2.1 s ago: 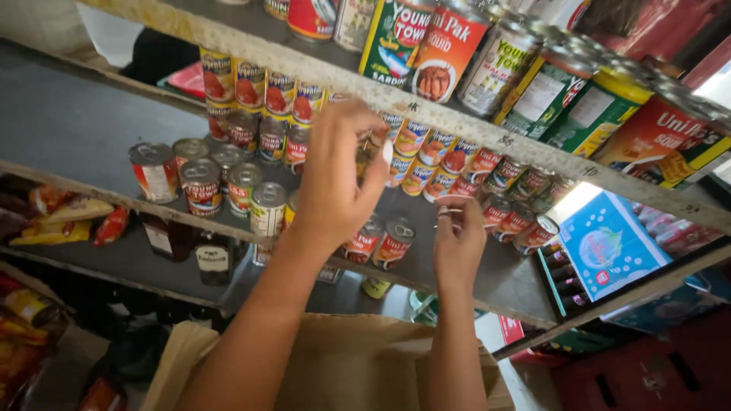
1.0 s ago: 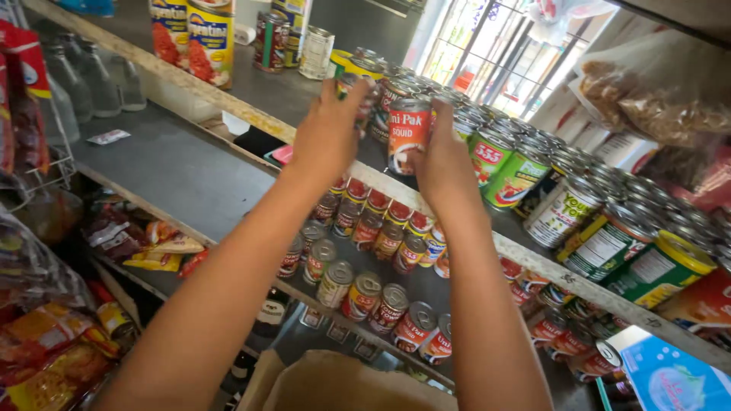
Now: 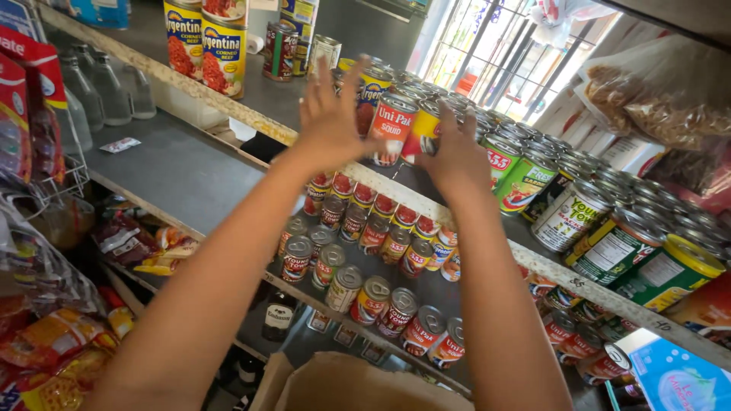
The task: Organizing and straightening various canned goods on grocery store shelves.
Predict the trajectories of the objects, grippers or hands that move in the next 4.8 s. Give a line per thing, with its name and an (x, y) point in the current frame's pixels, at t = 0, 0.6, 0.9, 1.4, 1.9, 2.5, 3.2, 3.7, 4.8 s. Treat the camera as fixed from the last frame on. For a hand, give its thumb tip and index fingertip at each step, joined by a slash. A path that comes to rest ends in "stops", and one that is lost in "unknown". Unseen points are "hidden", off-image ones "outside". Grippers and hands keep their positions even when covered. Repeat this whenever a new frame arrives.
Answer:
green Young's Town sardines can: (343, 88) (333, 75) (316, 79) (313, 81) (324, 87) stops
orange Uni-Pak squid can: (391, 129) (372, 105) (355, 100) (359, 92) hidden hidden hidden (328, 74) (328, 74)
yellow and red 555 can: (423, 131) (393, 118) (370, 116) (347, 86) stops
white and yellow Young's Town can: hidden (441, 125) (441, 125) (403, 147) (404, 134) (401, 128) (393, 124) (391, 115) (382, 101)
white and green Young's Town can: hidden hidden (448, 140) hidden hidden hidden (433, 110) (415, 122) (413, 110)
left hand: (391, 146)/(355, 55) (365, 126)/(366, 67) (350, 116)/(350, 57) (364, 106)/(365, 62) (380, 124)/(367, 70) (391, 138)/(407, 84) (390, 134)/(387, 90) (380, 142)/(383, 115) (380, 88)/(366, 94)
right hand: (420, 150)/(455, 99) (402, 111)/(405, 75) (377, 113)/(384, 82) (408, 111)/(450, 88) (390, 138)/(434, 82) (392, 150)/(452, 100) (410, 132)/(463, 107) (408, 142)/(434, 119) (460, 252)/(450, 237)

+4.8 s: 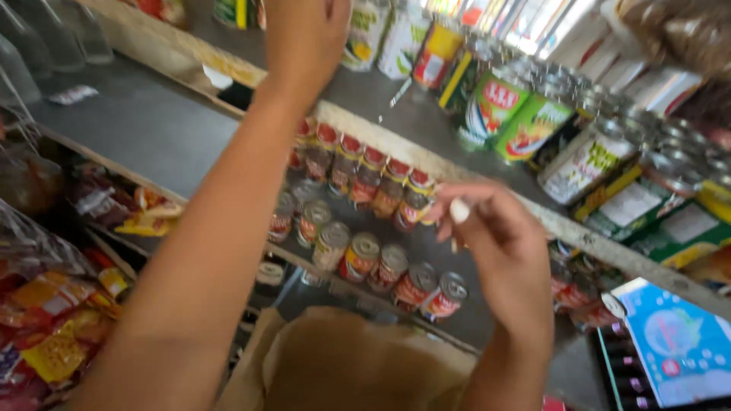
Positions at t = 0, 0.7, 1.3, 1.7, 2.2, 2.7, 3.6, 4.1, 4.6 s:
orange Uni-Pak squid can: (444, 297) (473, 301) (494, 304) (566, 252) (396, 65) (345, 37) hidden hidden (328, 31)
orange Uni-Pak squid can: (415, 287) (415, 287) (415, 287) (415, 287) (415, 287) (415, 287) (415, 287) (430, 296) (475, 292)
left hand: (360, 7)/(343, 19) (465, 310)/(474, 280) (476, 311)/(498, 271) (542, 295)/(571, 205) (383, 116)/(367, 30) (345, 95)/(341, 69) (421, 296)/(443, 272) (426, 304)/(443, 267) (467, 325)/(492, 262)
right hand: (456, 209)/(445, 193) (466, 322)/(472, 286) (482, 325)/(484, 278) (524, 273)/(548, 214) (381, 92)/(406, 60) (350, 106)/(364, 65) (451, 280)/(446, 265) (419, 321)/(431, 296) (461, 313)/(468, 273)

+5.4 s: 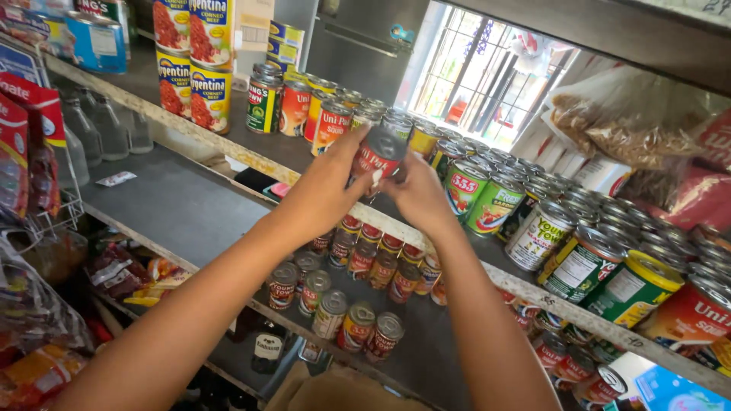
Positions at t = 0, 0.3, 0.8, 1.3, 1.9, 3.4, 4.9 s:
orange Uni-Pak squid can: (377, 160) (366, 163) (365, 143) (371, 148) stops
maroon Young's Town can: (384, 337) (384, 337) (384, 337) (384, 337) (389, 337) (439, 199) (419, 163)
yellow and red 555 can: (355, 326) (355, 326) (355, 326) (355, 326) (364, 329) (403, 183) hidden
left hand: (374, 175)/(364, 121) (363, 180)/(348, 153) (369, 177)/(364, 165) (378, 265)/(387, 235) (364, 337)/(372, 300) (406, 185)/(396, 132) (400, 189)/(418, 189)
right hand: (376, 182)/(381, 150) (383, 186)/(395, 176) (368, 202)/(369, 163) (417, 250)/(407, 228) (386, 357)/(401, 326) (432, 213)/(458, 195) (446, 194)/(459, 188)

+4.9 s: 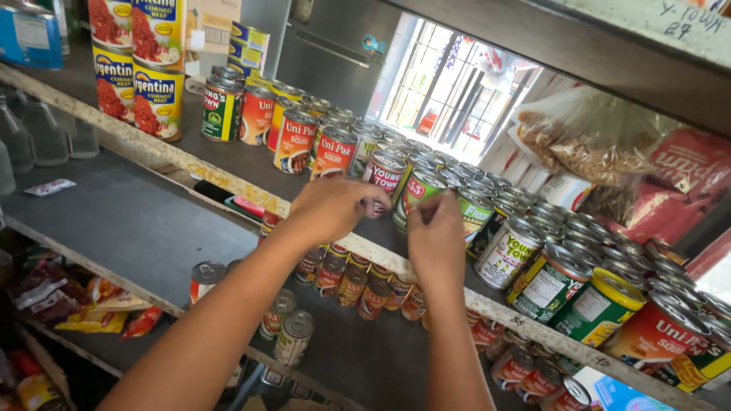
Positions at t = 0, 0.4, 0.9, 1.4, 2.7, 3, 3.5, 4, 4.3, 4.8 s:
maroon Young's Town can: (384, 178) (379, 176) (386, 180) (362, 183) (338, 175) stops
green 555 sardines can: (418, 198) (412, 189) (417, 192) (414, 202) (394, 196) stops
white and yellow Young's Town can: (294, 338) (294, 338) (294, 338) (294, 338) (299, 342) (340, 308) (368, 202) (367, 199) (347, 177) (351, 184)
left hand: (365, 205)/(383, 206) (360, 205)/(389, 190) (372, 223)/(381, 201) (374, 228)/(365, 207) (287, 371)/(276, 335) (326, 344)/(306, 287) (365, 220)/(345, 178) (347, 224)/(349, 190) (354, 232)/(361, 202) (353, 205)/(329, 145)
right hand: (411, 210)/(425, 205) (395, 225)/(412, 204) (403, 226)/(418, 211) (396, 246)/(405, 226) (300, 364)/(312, 330) (339, 333)/(371, 299) (384, 209)/(400, 187) (381, 224)/(388, 208) (377, 237)/(374, 193) (367, 241)/(367, 189)

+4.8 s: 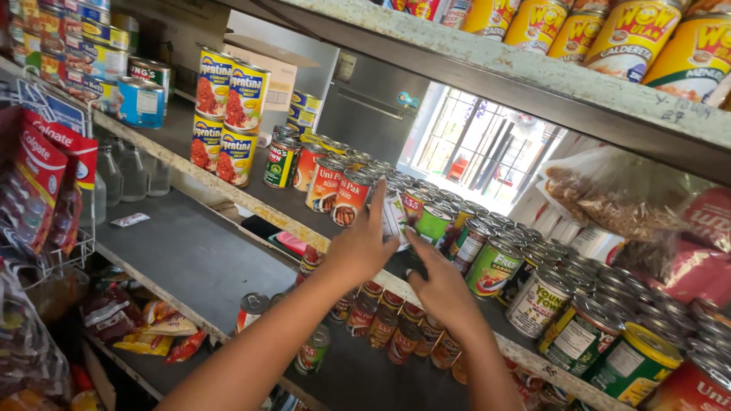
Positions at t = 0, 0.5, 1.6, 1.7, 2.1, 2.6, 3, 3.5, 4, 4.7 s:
white and yellow Young's Town can: (394, 221) (392, 225) (355, 205) stops
green 555 sardines can: (312, 349) (312, 349) (312, 349) (312, 349) (309, 373) (328, 352) (408, 224) (388, 224) (387, 211) (381, 222)
left hand: (397, 241)/(378, 186) (385, 232)/(388, 195) (303, 308)/(308, 287) (301, 332)/(307, 316) (290, 402)/(289, 370) (315, 379)/(308, 328) (400, 257)/(383, 196) (383, 246)/(366, 201) (382, 230)/(369, 207) (290, 273)/(287, 257)
right hand: (409, 275)/(410, 226) (407, 277)/(402, 232) (375, 326)/(367, 304) (364, 352)/(355, 329) (303, 397)/(320, 364) (317, 373)/(351, 324) (403, 237)/(435, 201) (398, 248)/(404, 235) (386, 256)/(394, 239) (376, 305)/(377, 293)

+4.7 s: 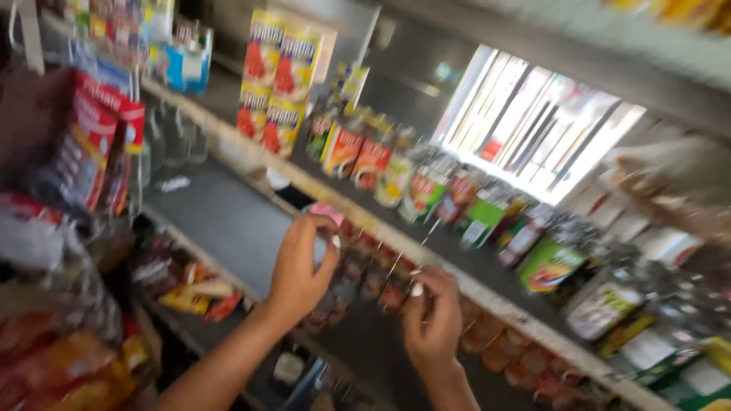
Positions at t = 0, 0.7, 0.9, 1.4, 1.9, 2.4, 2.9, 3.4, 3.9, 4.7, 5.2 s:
dark red Young's Town sardines can: hidden (312, 327) (318, 323) (412, 182) (383, 182) (354, 162) (352, 183) stops
dark red Young's Town sardines can: (335, 311) (335, 311) (335, 311) (335, 311) (335, 311) (335, 311) (335, 311) (335, 311) (338, 338) (513, 248) (475, 258)
left hand: (332, 246)/(329, 229) (311, 344)/(298, 308) (313, 341)/(298, 304) (407, 212)/(385, 170) (370, 212)/(370, 182) (348, 198)/(346, 179) (345, 228)/(349, 203) (317, 333)/(321, 318) (324, 355)/(322, 337) (492, 278)/(484, 212) (464, 282)/(454, 250)
right hand: (418, 285)/(420, 273) (326, 355)/(323, 332) (328, 353)/(332, 319) (423, 224)/(441, 186) (392, 223)/(393, 205) (367, 212)/(359, 181) (383, 242)/(379, 214) (373, 343)/(382, 313) (330, 349)/(347, 323) (501, 266)/(532, 229) (488, 265)/(500, 259)

